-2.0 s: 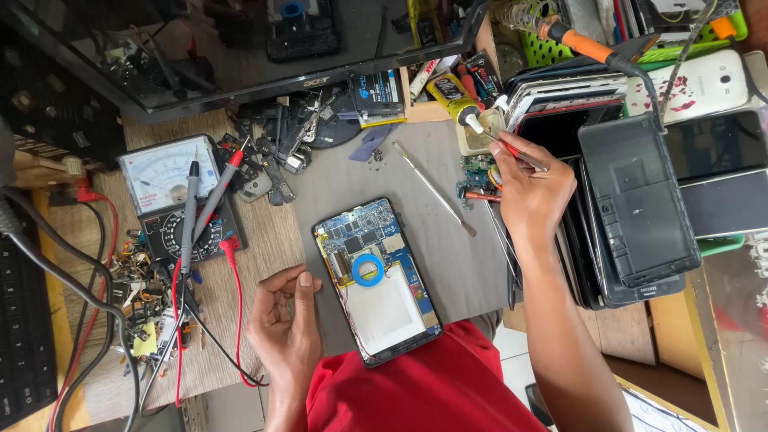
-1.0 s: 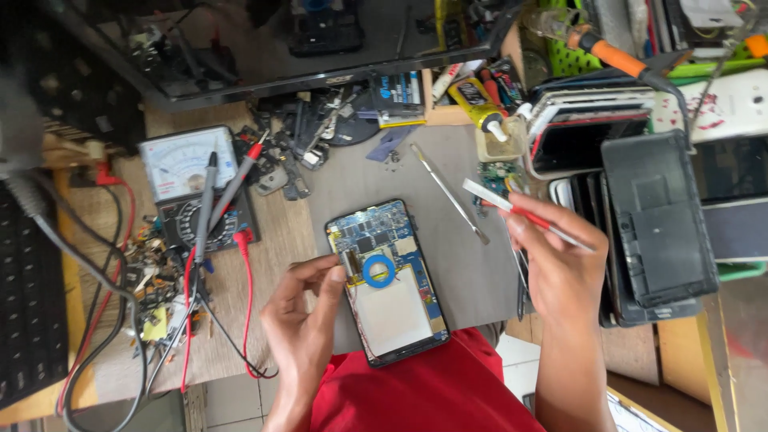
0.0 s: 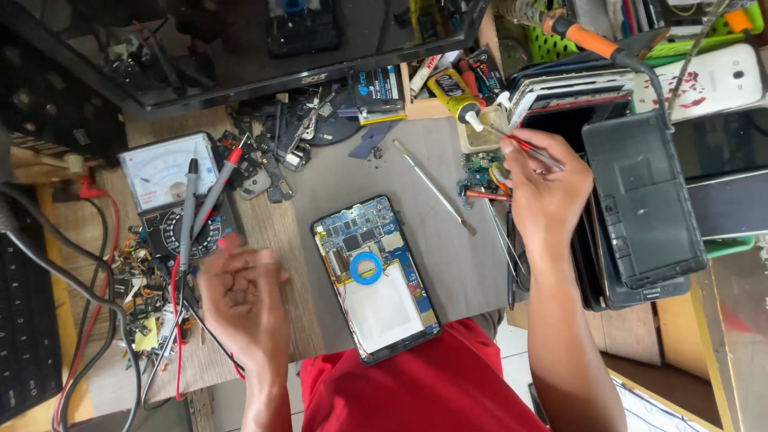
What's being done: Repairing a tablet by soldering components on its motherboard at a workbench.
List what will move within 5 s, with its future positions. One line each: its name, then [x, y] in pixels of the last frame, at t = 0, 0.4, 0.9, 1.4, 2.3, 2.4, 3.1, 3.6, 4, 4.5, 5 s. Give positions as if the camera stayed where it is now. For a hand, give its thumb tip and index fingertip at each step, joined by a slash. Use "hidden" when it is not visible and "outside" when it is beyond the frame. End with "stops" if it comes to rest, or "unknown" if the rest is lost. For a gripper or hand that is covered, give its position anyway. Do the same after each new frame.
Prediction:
metal tweezers with red grip: [526, 146] [522, 145] [529, 147] [524, 143] [442, 243] [444, 242] [429, 249] [411, 255] [411, 253] stops
left hand: [271, 254]/[239, 243] [276, 249]/[291, 269] [281, 245]/[285, 248] [286, 245]/[288, 249] [286, 242]/[289, 248] stops
right hand: [506, 142]/[511, 134] [508, 143]/[507, 134] [515, 144]/[515, 135] [507, 138]/[509, 131] [429, 247]/[430, 234] [432, 244]/[432, 233] [417, 260]/[416, 250] [403, 260]/[400, 256] [404, 261]/[400, 256] [407, 257]/[401, 245] [405, 257]/[400, 247]

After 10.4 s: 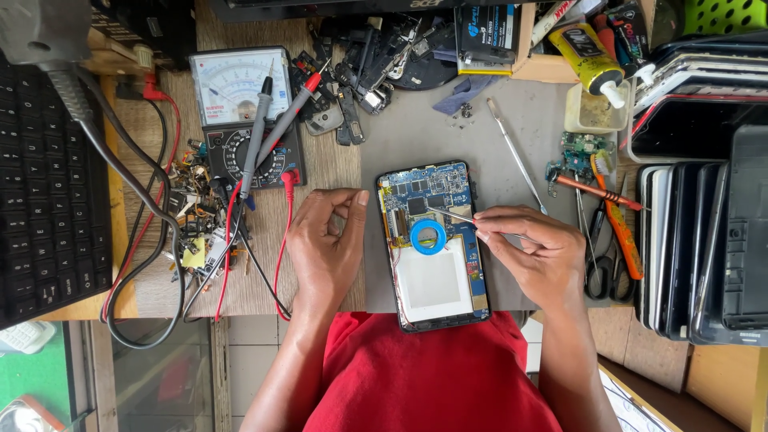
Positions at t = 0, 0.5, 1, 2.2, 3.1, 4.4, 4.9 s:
metal tweezers with red grip: [486, 226] [553, 220] [545, 231] [545, 231] [549, 191] [357, 204] [410, 127]
left hand: [360, 192]/[362, 196] [365, 198]/[363, 198] [368, 204]/[363, 201] [504, 269]/[512, 252] [552, 183]/[541, 175] [362, 210]/[343, 202] [421, 137]/[410, 119]
right hand: [480, 234]/[478, 228] [549, 224]/[554, 220] [660, 183]/[670, 152] outside outside outside outside

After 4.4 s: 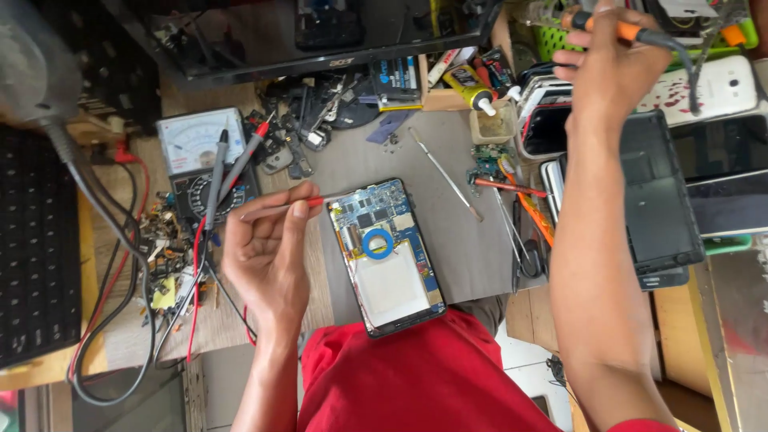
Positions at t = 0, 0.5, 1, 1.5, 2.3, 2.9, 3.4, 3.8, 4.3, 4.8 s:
metal tweezers with red grip: [300, 205] [335, 142] [359, 125] [365, 124] [354, 125] [351, 123] [351, 122] [345, 121] stops
small blue-gray sandpaper scrap: [388, 126] [388, 126] [388, 126] [388, 126] [388, 126] [388, 126] [388, 126] [399, 120] [399, 113] [390, 118]
left hand: [302, 205]/[287, 202] [342, 146]/[331, 134] [368, 126]/[364, 117] [373, 127]/[374, 122] [361, 128]/[359, 118] [356, 128]/[355, 119] [353, 121]/[354, 112] [339, 117]/[336, 111] [327, 114]/[320, 109] [330, 113]/[328, 110]
right hand: [604, 7]/[593, 14] [609, 6]/[603, 7] [608, 7]/[604, 5] [597, 21]/[598, 14] [603, 11]/[602, 13] [512, 112]/[527, 125] [414, 128]/[409, 107] [393, 125]/[392, 113] [402, 108]/[399, 99] [394, 115]/[383, 109]

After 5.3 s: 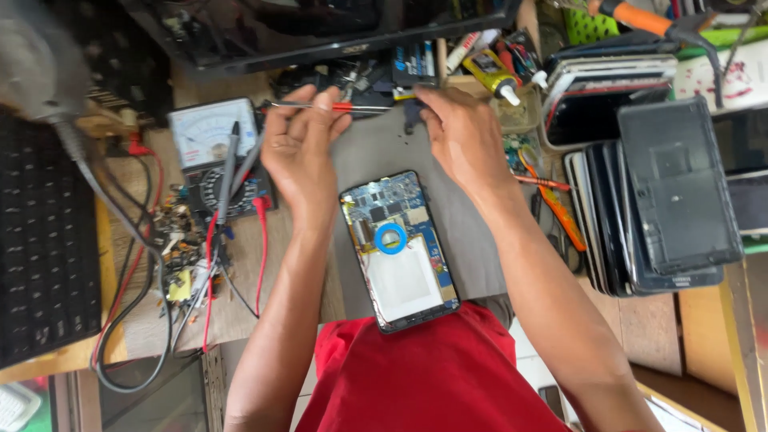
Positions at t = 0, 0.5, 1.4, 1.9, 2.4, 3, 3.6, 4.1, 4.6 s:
metal tweezers with red grip: [331, 107] [312, 122] [335, 213] [353, 222] [328, 239] [318, 235] [326, 233] [343, 219] [332, 217]
orange-handled soldering iron: [634, 17] [630, 65] [625, 146] [497, 201] [506, 195] [503, 197] [511, 200] [491, 177] [526, 172]
left hand: [323, 100]/[310, 94] [300, 115]/[289, 100] [361, 214]/[349, 203] [378, 211]/[366, 207] [342, 232]/[340, 226] [328, 227]/[327, 226] [335, 226]/[334, 224] [359, 214]/[350, 209] [345, 210]/[338, 206]
right hand: [425, 112]/[418, 96] [563, 157]/[569, 143] [650, 177]/[625, 178] [474, 192]/[468, 190] [489, 190]/[479, 183] [489, 193]/[474, 187] [498, 196]/[482, 189] [477, 168]/[465, 172] [498, 161]/[492, 152]

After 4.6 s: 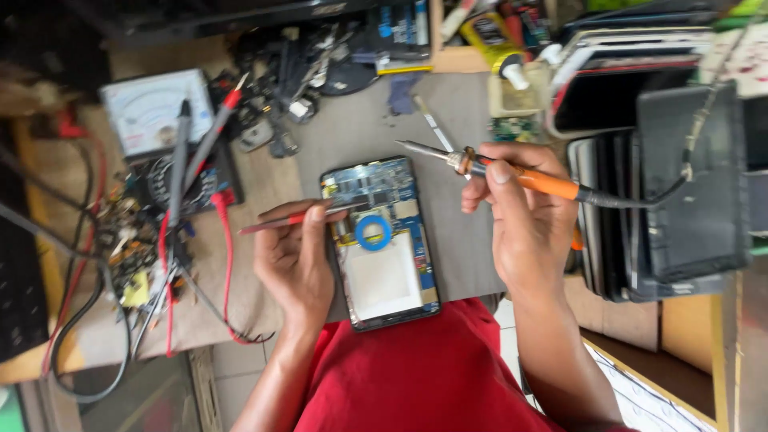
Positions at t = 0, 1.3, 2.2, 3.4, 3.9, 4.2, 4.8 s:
orange-handled soldering iron: [528, 179] [506, 178] [484, 195] [548, 193] [586, 119] [586, 115] [483, 196]
left hand: [317, 211]/[309, 206] [322, 213]/[315, 207] [330, 210]/[325, 205] stops
right hand: [496, 165]/[489, 151] [478, 168]/[471, 156] [458, 192]/[449, 190] [524, 181]/[514, 188] [563, 99]/[564, 91] [564, 97]/[564, 93] [460, 190]/[453, 183]

